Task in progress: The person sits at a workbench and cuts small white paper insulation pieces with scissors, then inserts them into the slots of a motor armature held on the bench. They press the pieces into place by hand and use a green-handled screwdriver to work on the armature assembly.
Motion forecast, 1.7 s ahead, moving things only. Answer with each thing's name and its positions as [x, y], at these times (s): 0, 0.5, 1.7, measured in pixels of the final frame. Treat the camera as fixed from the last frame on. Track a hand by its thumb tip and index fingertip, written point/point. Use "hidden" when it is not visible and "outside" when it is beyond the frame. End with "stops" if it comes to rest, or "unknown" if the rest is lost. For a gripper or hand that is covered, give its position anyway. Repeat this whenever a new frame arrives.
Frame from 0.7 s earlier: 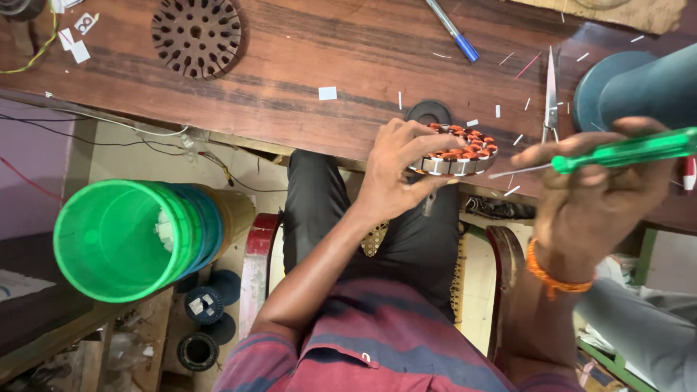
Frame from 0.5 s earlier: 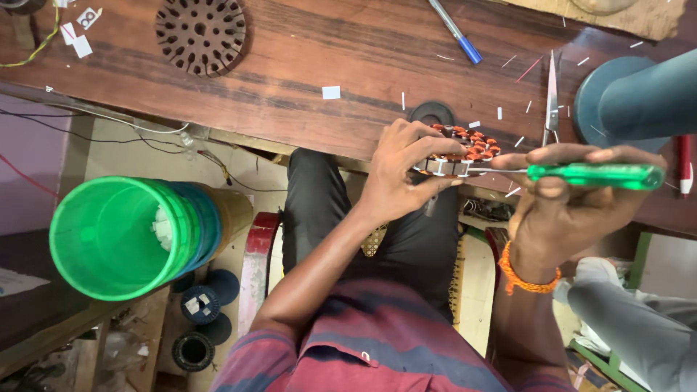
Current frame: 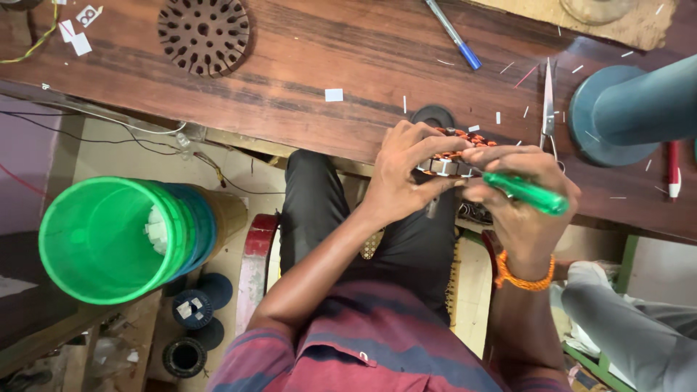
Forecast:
green-handled screwdriver: [516, 188] [520, 160] [538, 155]
motor armature with copper windings: [453, 158] [447, 155] [447, 137]
left hand: [458, 181]/[461, 145] [464, 175]/[466, 139] [459, 166]/[464, 112]
right hand: [465, 182]/[498, 166] [482, 149]/[490, 139] [487, 148]/[510, 137]

